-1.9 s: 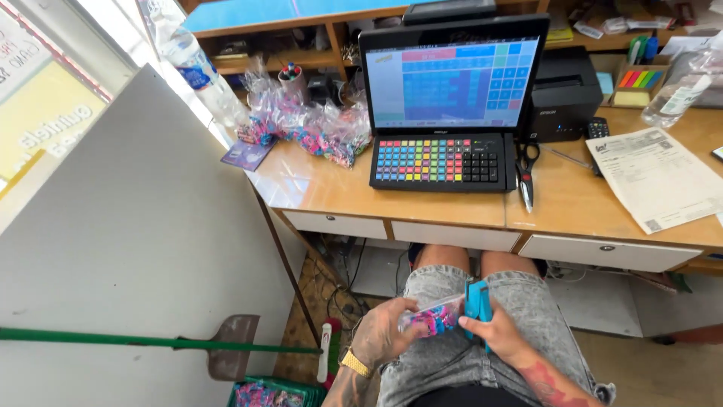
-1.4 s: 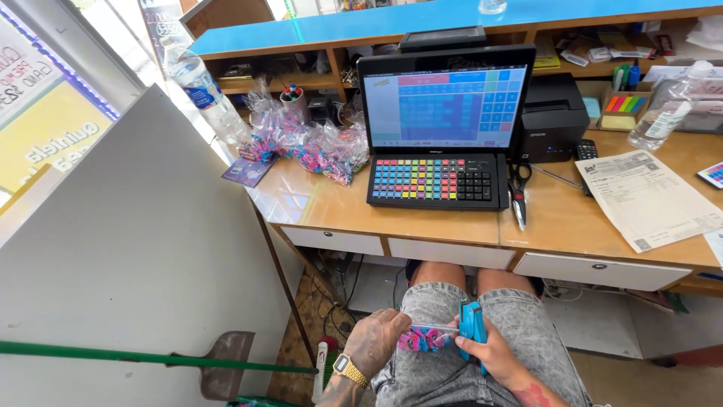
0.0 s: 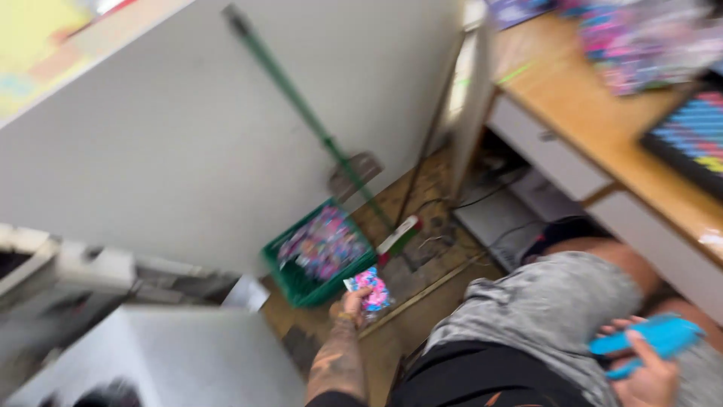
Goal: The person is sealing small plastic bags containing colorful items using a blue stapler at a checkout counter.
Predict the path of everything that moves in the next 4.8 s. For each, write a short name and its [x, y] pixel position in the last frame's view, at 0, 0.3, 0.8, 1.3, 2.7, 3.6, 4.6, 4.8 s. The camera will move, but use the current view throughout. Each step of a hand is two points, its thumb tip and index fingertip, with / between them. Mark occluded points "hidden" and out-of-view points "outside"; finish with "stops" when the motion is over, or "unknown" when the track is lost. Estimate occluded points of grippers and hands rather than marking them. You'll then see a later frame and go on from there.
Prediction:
blue stapler: [650, 340] [623, 343] [655, 345] hidden outside stops
clear bag of pink and blue items: [369, 291] [313, 271] hidden hidden hidden hidden hidden hidden
clear bag of multicolored items: [633, 59] [633, 59] [633, 59] [644, 49] [569, 325] [555, 317] [573, 306] [574, 309]
left hand: [374, 287]/[372, 284] [317, 269]/[322, 272] [465, 268]/[461, 259] [679, 65]/[642, 50] [564, 299]/[566, 258] [574, 286]/[571, 261] [568, 303]/[576, 290] [563, 302]/[586, 285]
right hand: [631, 334]/[632, 321] [634, 331]/[630, 321] [635, 346]/[646, 330] unknown

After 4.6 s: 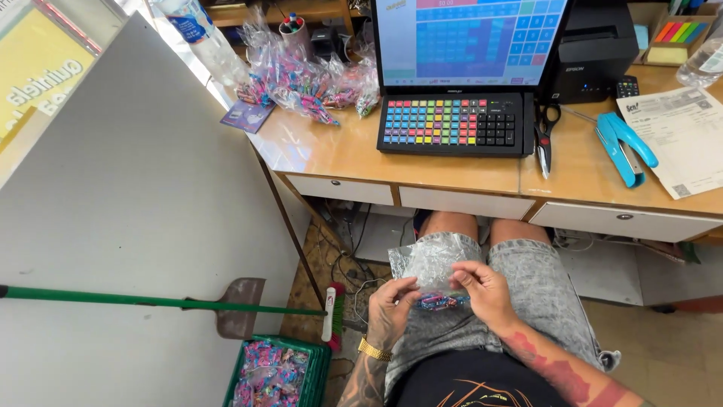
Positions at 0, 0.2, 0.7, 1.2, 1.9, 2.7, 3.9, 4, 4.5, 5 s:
blue stapler: [625, 147] [625, 147] [625, 147] [625, 147] [625, 147] [625, 147] [481, 290] [481, 290] [492, 279] [477, 292]
clear bag of multicolored items: [436, 285] [437, 287] [439, 297] [444, 299] [446, 304] [462, 302] stops
left hand: [420, 293]/[416, 280] [417, 295]/[415, 274] [414, 292]/[413, 288] [414, 286]/[400, 280] [438, 297]/[428, 302] [451, 300]/[451, 301] [450, 294]/[447, 296] stops
right hand: [456, 274]/[451, 266] [460, 290]/[456, 267] [471, 294]/[470, 287] [477, 286]/[474, 282] [467, 298]/[460, 294] [476, 290]/[474, 285] [462, 299]/[465, 278] [466, 297]/[467, 276] [512, 281]/[499, 262] [503, 290]/[488, 275]

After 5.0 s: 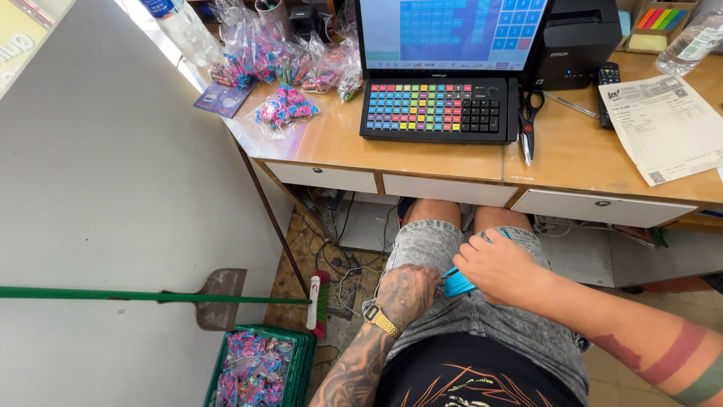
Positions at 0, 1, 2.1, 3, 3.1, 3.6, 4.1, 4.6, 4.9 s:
blue stapler: [461, 279] [461, 280] [426, 282] [474, 259] [476, 266] [461, 282] [487, 264] [484, 250] [491, 253]
clear bag of multicolored items: [441, 287] [438, 290] [407, 284] [433, 286] [432, 288] [436, 285] [312, 331] outside hidden
left hand: [438, 281]/[435, 285] [436, 285]/[434, 282] [401, 284]/[403, 278] [415, 292]/[412, 280] [417, 291]/[414, 285] [436, 307]/[434, 271] [307, 318]/[312, 312] [262, 398]/[268, 395] [287, 369]/[292, 380]
right hand: [486, 277]/[472, 263] [457, 290]/[448, 263] [442, 276]/[434, 268] [458, 276]/[457, 254] [461, 278]/[458, 263] [455, 292]/[448, 272] [470, 266]/[470, 255] [458, 266]/[463, 257] [466, 271]/[468, 257]

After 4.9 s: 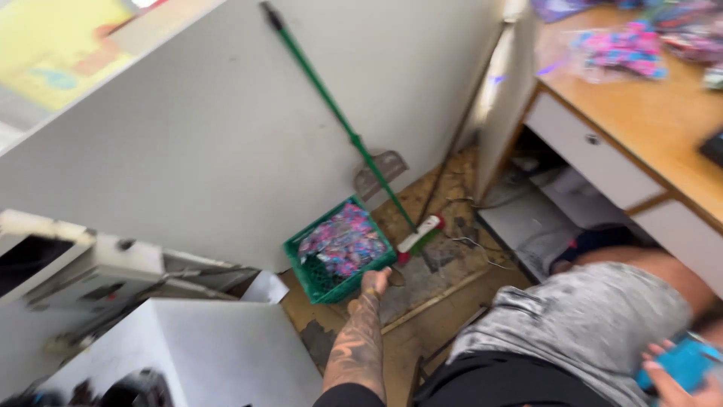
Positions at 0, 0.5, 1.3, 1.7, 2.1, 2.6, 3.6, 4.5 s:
blue stapler: [683, 364] outside outside stops
clear bag of pink and blue items: [617, 52] [617, 52] [636, 135] [647, 312] [666, 322] [651, 351] [646, 353] [604, 343]
left hand: [389, 267]/[384, 276] [564, 113]/[544, 111] [683, 72]/[661, 101] [653, 297]/[618, 248] [652, 293]/[656, 288] [653, 314]/[657, 313] [628, 319]/[630, 316] [617, 315]/[615, 314]

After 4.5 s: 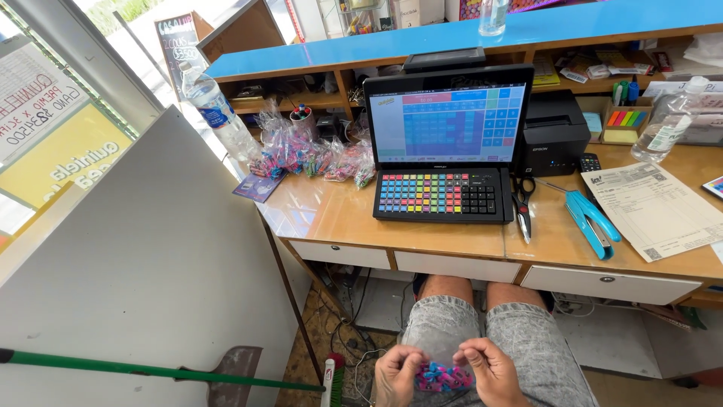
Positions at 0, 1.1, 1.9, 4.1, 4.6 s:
blue stapler: [591, 223] [591, 223] [591, 223] [581, 211] [534, 326]
clear bag of pink and blue items: [443, 375] [440, 368] [443, 368] [460, 382] [460, 376]
left hand: [419, 353]/[422, 352] [413, 352]/[412, 343] [415, 366]/[412, 363] [457, 378]/[443, 386] [454, 369]/[444, 378]
right hand: [468, 349]/[459, 349] [470, 344]/[458, 335] [479, 368]/[475, 361] [582, 228]/[602, 233] [511, 338]/[511, 319]

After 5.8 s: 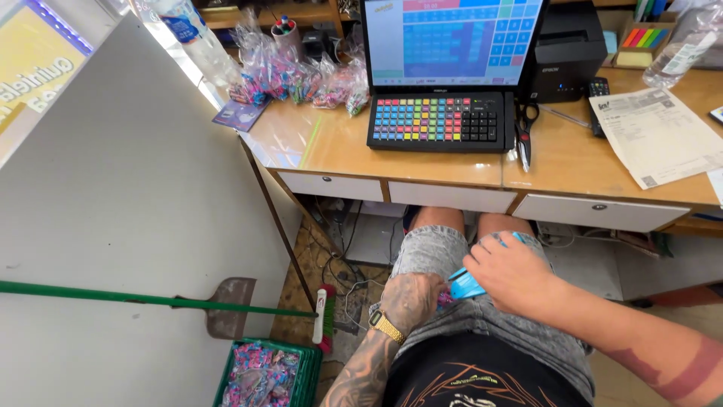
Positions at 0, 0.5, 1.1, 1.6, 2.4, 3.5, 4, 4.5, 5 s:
left hand: [448, 286]/[441, 288] [446, 288]/[444, 290] [447, 290]/[442, 292] [446, 287]/[435, 298] [443, 288]/[440, 289] [442, 288]/[439, 282] [443, 293]/[436, 286] [409, 293]/[409, 288] [412, 297]/[413, 294]
right hand: [497, 283]/[477, 261] [485, 282]/[481, 278] [492, 287]/[476, 271] [486, 285]/[473, 275] [478, 276]/[464, 264] [451, 289]/[446, 274] [455, 290]/[453, 280] [462, 287]/[460, 285] [475, 296]/[468, 271]

